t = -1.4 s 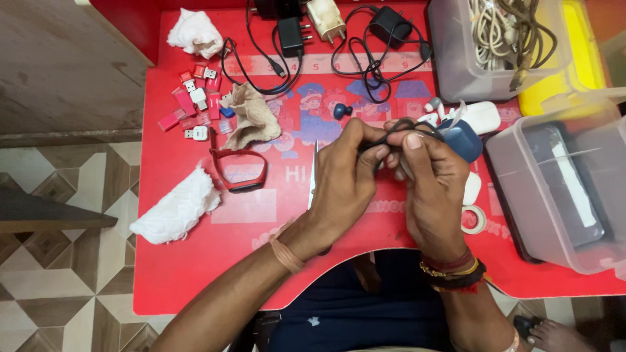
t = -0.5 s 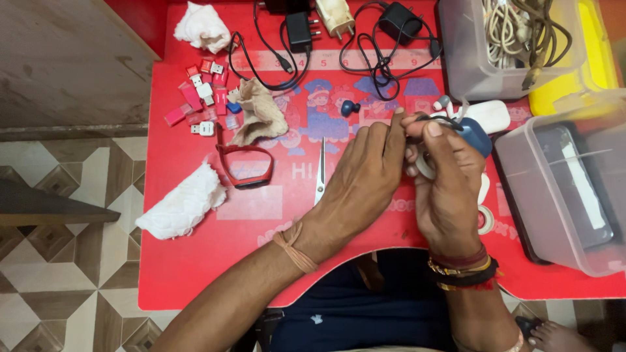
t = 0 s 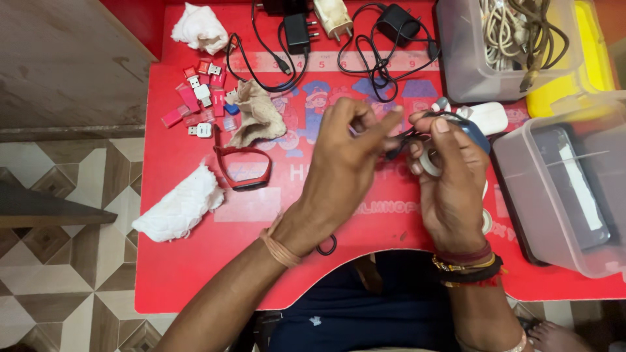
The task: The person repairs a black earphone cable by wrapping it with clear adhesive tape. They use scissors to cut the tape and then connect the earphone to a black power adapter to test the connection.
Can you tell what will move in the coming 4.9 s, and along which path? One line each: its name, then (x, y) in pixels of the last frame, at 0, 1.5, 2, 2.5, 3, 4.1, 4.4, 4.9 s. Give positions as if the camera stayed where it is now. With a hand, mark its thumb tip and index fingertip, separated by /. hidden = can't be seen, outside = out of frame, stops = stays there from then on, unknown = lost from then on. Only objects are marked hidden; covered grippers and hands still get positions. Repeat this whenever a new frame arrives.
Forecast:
bundled black cable: (416, 132) (403, 126) (402, 132) (398, 134) (405, 132) (407, 121) (392, 122) (396, 139)
clear tape roll: (430, 161) (408, 170) (416, 168) (416, 169) (417, 171) (416, 170) stops
left hand: (381, 141)/(404, 108) (378, 133)/(395, 106) (383, 131)/(381, 130) (378, 143)/(377, 141) (385, 139)/(379, 136) (379, 152)/(387, 118) (366, 128)/(369, 127) (385, 136)/(390, 149)
right hand: (444, 123)/(422, 123) (417, 136)/(393, 137) (424, 131)/(400, 136) (420, 136)/(399, 139) (418, 139)/(396, 143) (420, 127)/(396, 123) (416, 127)/(390, 122) (415, 135)/(394, 130)

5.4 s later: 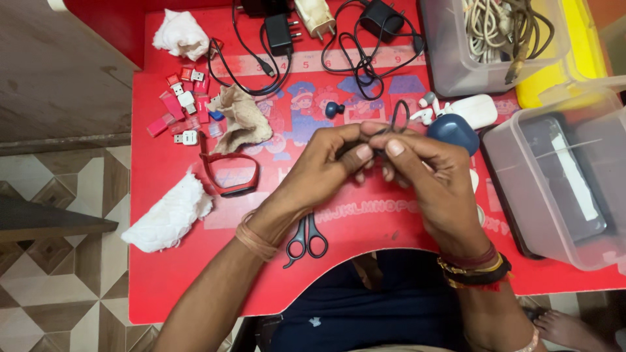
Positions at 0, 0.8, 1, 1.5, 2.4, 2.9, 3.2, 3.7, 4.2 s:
bundled black cable: (383, 134) (382, 130) (384, 128) (383, 126) (368, 137) (371, 125) (373, 118) (356, 106) (347, 106)
clear tape roll: (408, 164) (414, 157) (414, 161) (409, 164) (378, 124) (363, 101) (361, 98) (359, 132) (349, 139)
left hand: (374, 149)/(386, 146) (370, 147)/(381, 113) (370, 141)/(371, 128) (365, 134)/(364, 129) (348, 160)/(359, 138) (363, 147)/(369, 121) (356, 130)/(359, 114) (345, 117)/(345, 100) (328, 119)/(330, 104)
right hand: (393, 147)/(374, 138) (384, 140)/(374, 130) (382, 141)/(377, 138) (385, 149)/(407, 160) (390, 131)/(404, 112) (353, 98)/(381, 98) (386, 56)/(396, 41) (362, 134)/(366, 115) (354, 161)/(358, 138)

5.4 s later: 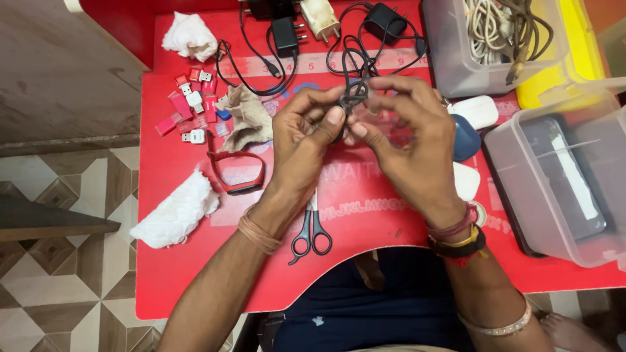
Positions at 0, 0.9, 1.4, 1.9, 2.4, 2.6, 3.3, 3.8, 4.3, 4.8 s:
bundled black cable: (354, 94) (353, 117) (335, 91) (365, 77) (423, 49) (412, 52) (389, 48) (392, 44) (382, 44) (385, 56)
clear tape roll: (377, 119) (373, 144) (368, 144) (370, 139) (386, 113) (383, 118) (368, 108) (370, 103) (359, 106) (358, 116)
black-handled scissors: (312, 208) (312, 208) (312, 208) (312, 208) (312, 208) (312, 208) (319, 196) (339, 213) (401, 208) (424, 149)
left hand: (340, 111)/(342, 92) (351, 130)/(352, 113) (331, 100)/(330, 89) (349, 87)/(351, 68) (404, 63)/(408, 34) (400, 58)/(400, 35) (381, 76)/(374, 34) (379, 53)/(383, 24) (365, 52)/(369, 28) (362, 67)/(369, 47)
right hand: (358, 126)/(369, 102) (363, 156)/(368, 148) (371, 147)/(371, 158) (370, 147)/(365, 152) (410, 145)/(441, 112) (323, 228)/(339, 216) (322, 240)/(324, 220) (370, 252)/(357, 214) (433, 236)/(430, 201) (440, 203)/(449, 152)

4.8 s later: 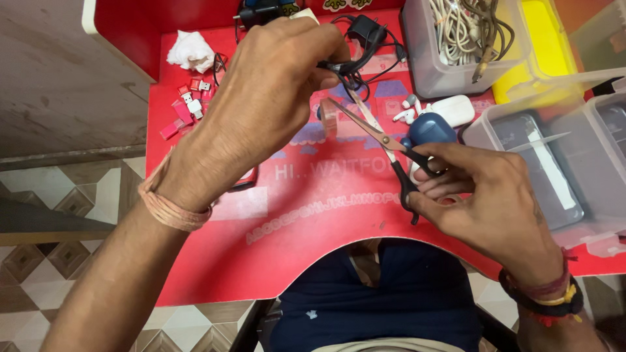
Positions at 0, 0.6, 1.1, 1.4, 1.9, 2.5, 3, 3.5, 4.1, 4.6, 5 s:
bundled black cable: (348, 66) (351, 83) (350, 98) (348, 101) (347, 103) (333, 85) (308, 85) (291, 90) (301, 100) (367, 151) (466, 100)
clear tape roll: (328, 118) (330, 126) (333, 131) (332, 139) (328, 137) (321, 147) stops
black-handled scissors: (391, 147) (387, 151) (385, 148) (386, 149) (385, 150) (382, 169) (368, 192) stops
left hand: (330, 76)/(332, 59) (336, 93)/(344, 73) (330, 107)/(341, 92) (331, 109)/(340, 95) (325, 115)/(337, 105) (319, 94)/(325, 76) (301, 93)/(299, 83) (289, 97)/(285, 91) (292, 112)/(291, 102) (359, 161)/(345, 143) (367, 172)/(376, 136)
right hand: (414, 198)/(420, 151) (414, 197)/(416, 156) (418, 190)/(414, 155) (423, 187)/(413, 153) (429, 177)/(416, 150) (415, 198)/(412, 166) (400, 209)/(391, 182) (406, 206)/(397, 206) (385, 170)/(383, 147) (369, 183)/(361, 163) (464, 119)/(470, 108)

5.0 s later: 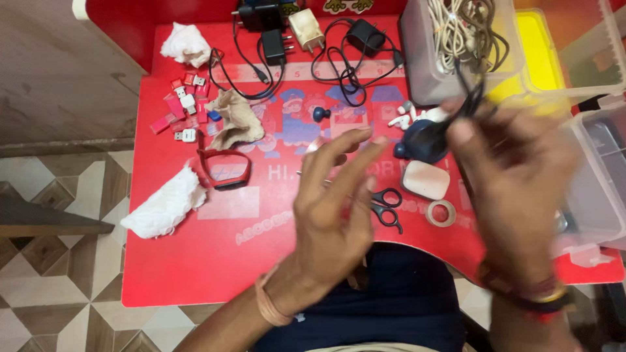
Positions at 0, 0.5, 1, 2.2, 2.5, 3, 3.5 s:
bundled black cable: (460, 112) (454, 19) stops
black power adapter with tangled cord: (365, 37) (365, 37) (365, 37) (365, 37) (360, 36) outside (341, 5)
left hand: (366, 177)/(377, 142) (270, 118)/(273, 100) (247, 93)/(252, 81) (245, 100)/(251, 89) (251, 107)/(257, 95) (243, 103)/(248, 90) (323, 58)/outside
right hand: (459, 130)/(465, 120) outside (491, 50)/(500, 43) unknown

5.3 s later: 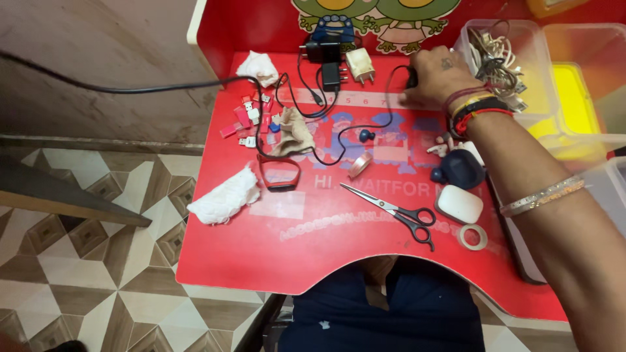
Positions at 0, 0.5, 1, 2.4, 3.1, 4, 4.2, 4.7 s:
black power adapter with tangled cord: (413, 77) (409, 90) (409, 90) (409, 90) (409, 90) (398, 118) (391, 125) (368, 125)
right hand: (401, 99)/(417, 75) outside (346, 38)/(333, 53) (325, 54)/(327, 52) outside (350, 84)/(340, 59) (345, 41)/(339, 17) (333, 48)/(333, 21)

